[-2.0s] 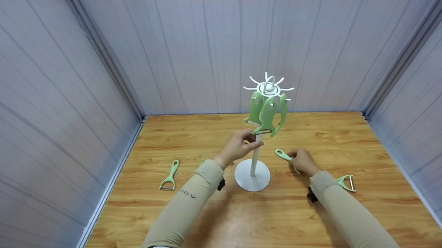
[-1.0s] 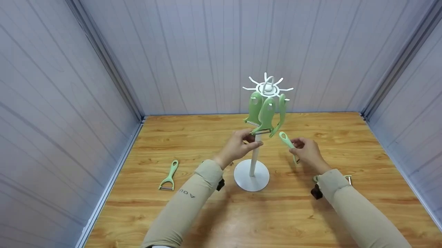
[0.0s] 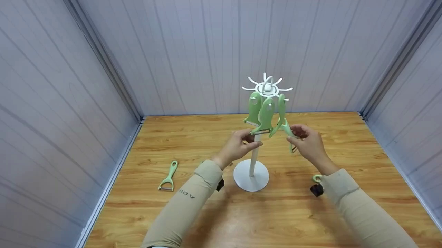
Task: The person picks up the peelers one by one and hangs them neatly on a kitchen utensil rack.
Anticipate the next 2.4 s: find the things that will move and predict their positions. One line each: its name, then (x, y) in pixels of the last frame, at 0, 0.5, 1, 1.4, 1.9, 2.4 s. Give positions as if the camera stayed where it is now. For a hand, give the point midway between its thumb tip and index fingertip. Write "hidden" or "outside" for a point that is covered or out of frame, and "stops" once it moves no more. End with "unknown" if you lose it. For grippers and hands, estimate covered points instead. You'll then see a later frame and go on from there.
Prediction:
light green peeler: (289, 132) (292, 124) (299, 115) (304, 110) (300, 105) (291, 104)
right hand: (286, 132) (289, 124) (297, 116) (301, 111) (297, 106) (287, 104)

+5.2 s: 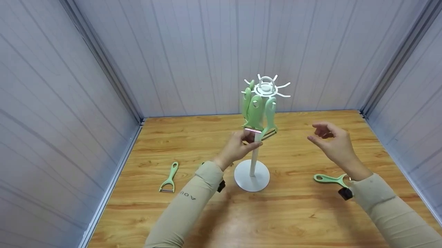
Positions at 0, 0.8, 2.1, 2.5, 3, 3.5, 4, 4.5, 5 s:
light green peeler: (333, 180) (333, 180) (332, 178) (331, 178) (327, 171) (322, 158) (319, 150) (313, 145) (310, 138)
right hand: (307, 130) (315, 151) (329, 180) (329, 181) (324, 174) (320, 160) (316, 151) (310, 144) (306, 137)

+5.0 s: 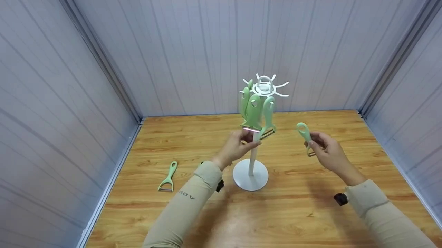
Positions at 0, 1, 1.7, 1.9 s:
light green peeler: (307, 137) (302, 123) (293, 111) (290, 108)
right hand: (304, 137) (300, 123) (291, 110) (289, 108)

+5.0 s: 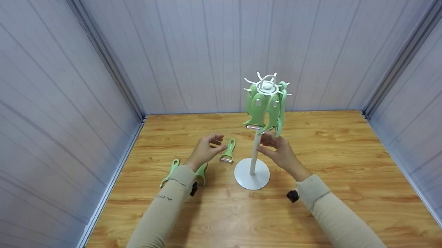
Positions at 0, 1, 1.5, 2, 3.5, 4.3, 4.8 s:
green peeler: (229, 151) (229, 151) (230, 149) (230, 148) (229, 138) (231, 134) (228, 123)
left hand: (223, 141) (226, 146) (228, 148) (227, 148) (224, 138) (230, 134) (228, 123)

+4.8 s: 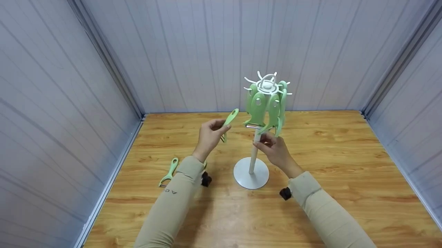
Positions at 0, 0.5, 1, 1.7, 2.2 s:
green peeler: (228, 122) (229, 112) (229, 101) (232, 88) (241, 91)
left hand: (227, 122) (228, 113) (229, 102) (230, 91) (238, 92)

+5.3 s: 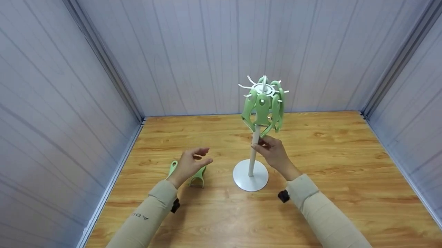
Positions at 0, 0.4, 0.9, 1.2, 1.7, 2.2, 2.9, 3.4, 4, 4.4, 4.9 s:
green peeler: (200, 174) (200, 174) (200, 174) (200, 172) (201, 171) (202, 168) (205, 155) (209, 144) (213, 131) (216, 122) (220, 113)
left hand: (209, 153) (204, 160) (200, 166) (200, 167) (202, 171) (202, 166) (207, 152) (211, 141) (215, 128) (217, 119) (222, 110)

